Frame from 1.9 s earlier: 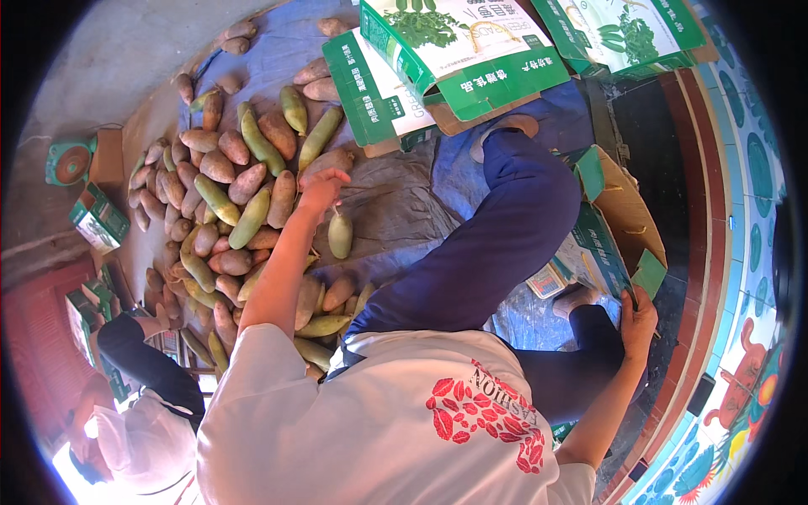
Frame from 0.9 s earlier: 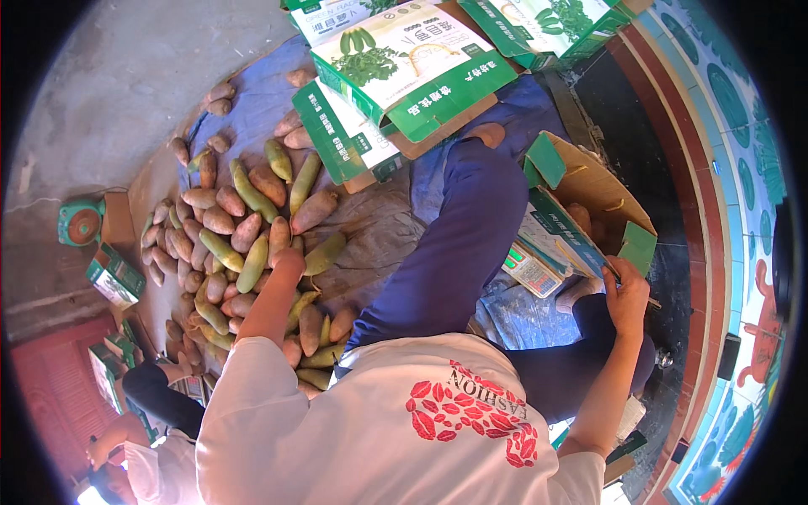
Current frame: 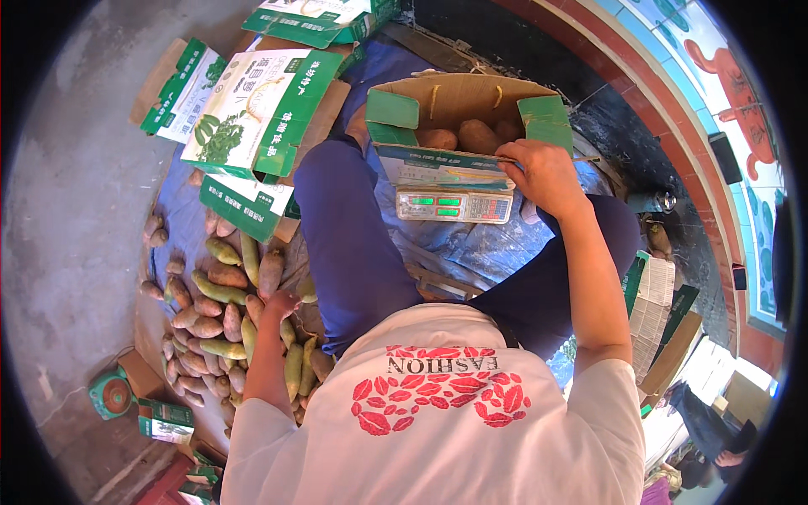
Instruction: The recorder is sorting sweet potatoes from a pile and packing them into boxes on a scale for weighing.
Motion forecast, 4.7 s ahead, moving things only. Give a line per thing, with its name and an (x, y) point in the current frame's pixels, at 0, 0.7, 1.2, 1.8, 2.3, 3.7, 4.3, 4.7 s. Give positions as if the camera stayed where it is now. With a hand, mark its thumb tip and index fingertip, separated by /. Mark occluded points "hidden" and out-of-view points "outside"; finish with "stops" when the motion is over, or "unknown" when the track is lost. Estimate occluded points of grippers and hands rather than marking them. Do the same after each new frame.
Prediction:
green radish with long root: (306, 289) (296, 270) (223, 154) (391, 94) (202, 218) (260, 293) (279, 305) hidden
green and white cardboard box with raised lid: (648, 309) (648, 309) (648, 309) (648, 309) (648, 309) (622, 280) (614, 156) (611, 160)
left hand: (297, 300)/(296, 307) (286, 270)/(288, 275) (172, 202)/(186, 200) (296, 94)/(295, 131) (149, 246)/(159, 231) (223, 248)/(232, 249) (319, 159)/(320, 136) (379, 157)/(385, 139)
right hand: (507, 165)/(506, 157) (504, 166)/(506, 158) (502, 173)/(504, 168) (496, 174)/(500, 170) (495, 167)/(500, 163) (623, 279)/(628, 278) (602, 153)/(605, 154) (520, 93)/(523, 85)

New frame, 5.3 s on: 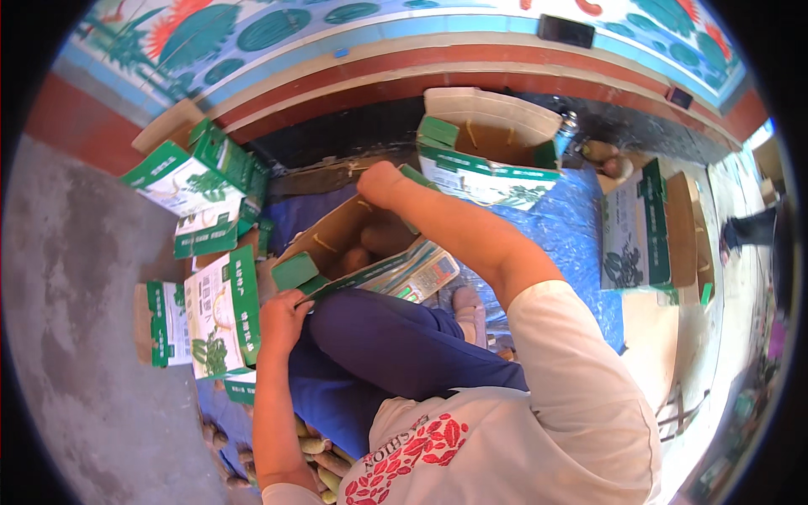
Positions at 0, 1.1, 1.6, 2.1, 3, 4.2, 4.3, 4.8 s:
green and white cardboard box: (360, 246) (598, 344) (613, 347) (606, 351) (626, 395) hidden hidden hidden
green and white cardboard box with raised lid: (490, 151) (490, 151) (490, 151) (490, 151) (490, 151) (485, 150) (491, 155) (452, 139)
left hand: (309, 304)/(302, 304) (557, 341)/(556, 336) (312, 242)/(312, 221) (260, 281)/(245, 264) (252, 290)/(239, 275) (258, 316)/(242, 302) (262, 313)/(246, 299) (266, 305)/(249, 294)
right hand: (372, 193)/(373, 191) (644, 331)/(644, 331) (577, 252)/(575, 249) (532, 313)/(536, 306) (583, 360)/(587, 352) (509, 172)/(510, 174) (518, 165)/(517, 166) (512, 155)/(508, 153)

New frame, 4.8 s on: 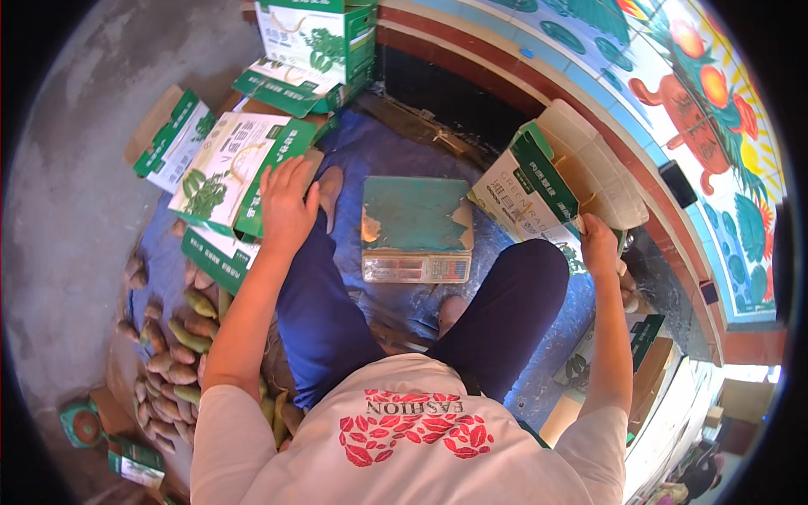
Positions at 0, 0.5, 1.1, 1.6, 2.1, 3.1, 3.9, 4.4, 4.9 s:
green and white cardboard box with raised lid: (555, 183) (431, 173) (433, 182) (424, 183) (422, 177) (423, 179) (418, 179) stops
left hand: (313, 186)/(307, 165) (309, 188)/(305, 165) (315, 180)/(308, 160) (340, 179)/(338, 157) (343, 185)/(340, 161) (253, 269)/(245, 257) (303, 392)/(285, 380) (260, 355)/(259, 352) (249, 366)/(250, 360)
right hand: (585, 230)/(584, 226) (478, 204)/(472, 201) (484, 222)/(477, 218) (463, 232)/(460, 201) (458, 201)/(459, 192) (439, 202)/(444, 197) (452, 184)/(452, 185) (452, 182)/(453, 184) (447, 187)/(448, 186)

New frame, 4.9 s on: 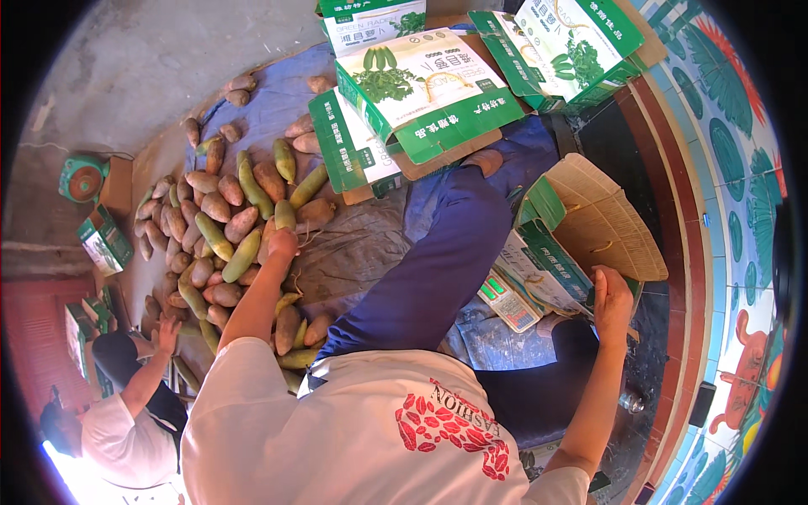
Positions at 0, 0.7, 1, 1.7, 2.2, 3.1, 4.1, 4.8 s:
green radish with long root: (285, 216) (312, 239) (362, 236) (571, 155) hidden hidden hidden hidden
green and white cardboard box with raised lid: (576, 240) (582, 249) (585, 253) (588, 257) (597, 256) (589, 243) (576, 240) (578, 247)
left hand: (288, 245)/(292, 240) (296, 228)/(304, 231) (321, 208)/(327, 214) (591, 84)/(588, 97) (587, 240)/(584, 243) (464, 161)/(470, 156) (317, 342)/(324, 320) (337, 333)/(341, 322)
right hand: (600, 272)/(597, 270) (595, 276)/(594, 275) (587, 281)/(590, 280) (574, 286)/(582, 279) (577, 282)/(581, 278) (582, 273)/(585, 270) (593, 267)/(595, 264) (598, 265)/(602, 263)

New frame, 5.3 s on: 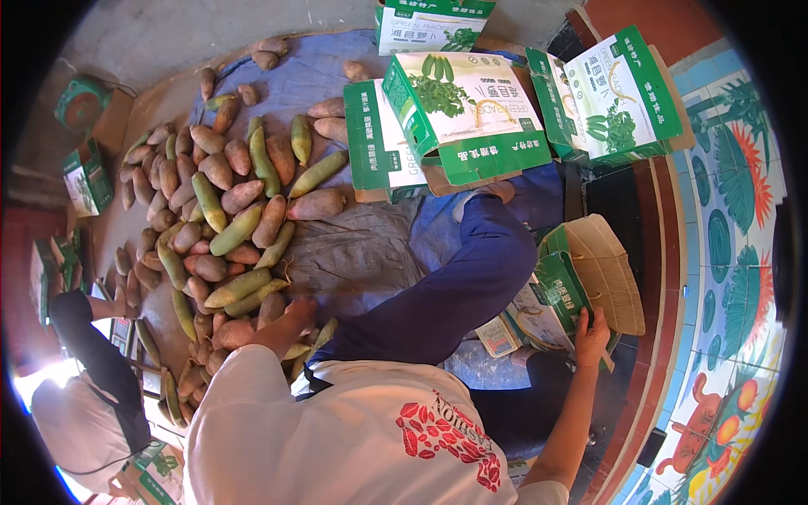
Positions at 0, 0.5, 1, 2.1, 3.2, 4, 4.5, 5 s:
green and white cardboard box with raised lid: (574, 288) (579, 292) (586, 294) (581, 290) (579, 290) (576, 288) (584, 292) (589, 300)
brown sweet potato: (271, 309) (387, 211) (606, 265) hidden hidden hidden hidden hidden
oblong brown sweet potato: hidden hidden hidden hidden (274, 304) (307, 287) (321, 276) (418, 172)
left hand: (308, 324)/(311, 309) (382, 220)/(370, 188) (574, 256)/(585, 216) (327, 249)/(326, 239) (279, 323)/(260, 292) (304, 289)/(303, 280) (320, 278)/(317, 263) (392, 181)/(408, 149)
right hand: (586, 310)/(589, 308) (577, 318)/(581, 316) (569, 322)/(576, 322) (577, 319)/(579, 318) (585, 315)/(587, 312) (584, 314)/(586, 310) (578, 318)/(582, 316) (563, 328)/(566, 329)

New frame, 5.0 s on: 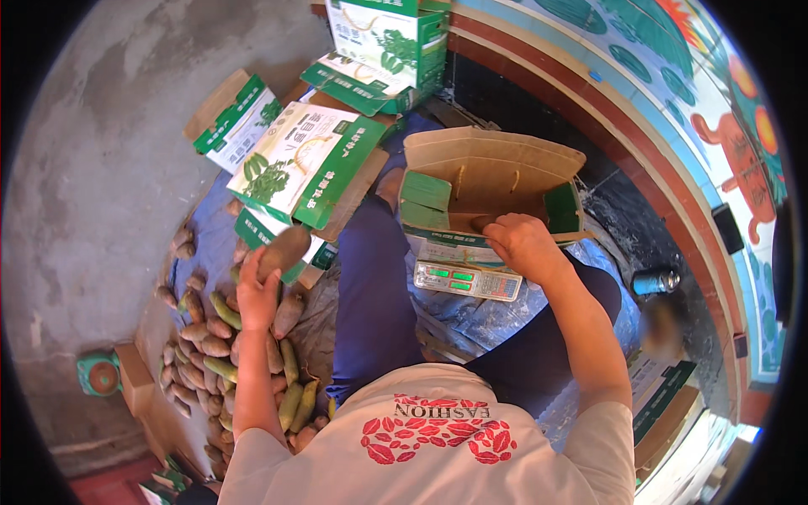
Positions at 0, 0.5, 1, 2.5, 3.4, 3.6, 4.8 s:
oblong brown sweet potato: (284, 251) (446, 193) (466, 207) hidden hidden hidden hidden
small green radish: hidden hidden hidden (344, 410) (345, 417) (338, 380) (305, 285)
left hand: (276, 272)/(263, 247) (428, 203)/(425, 174) (391, 206)/(395, 184) (364, 430)/(366, 414) (344, 394)/(341, 396) (324, 358)/(323, 360) (294, 314)/(279, 307)
right hand: (492, 240)/(496, 238) (489, 242)/(493, 238) (494, 234)/(493, 232) (511, 209)/(507, 203) (502, 207)/(500, 202) (507, 210)/(506, 205) (491, 226)/(492, 220)

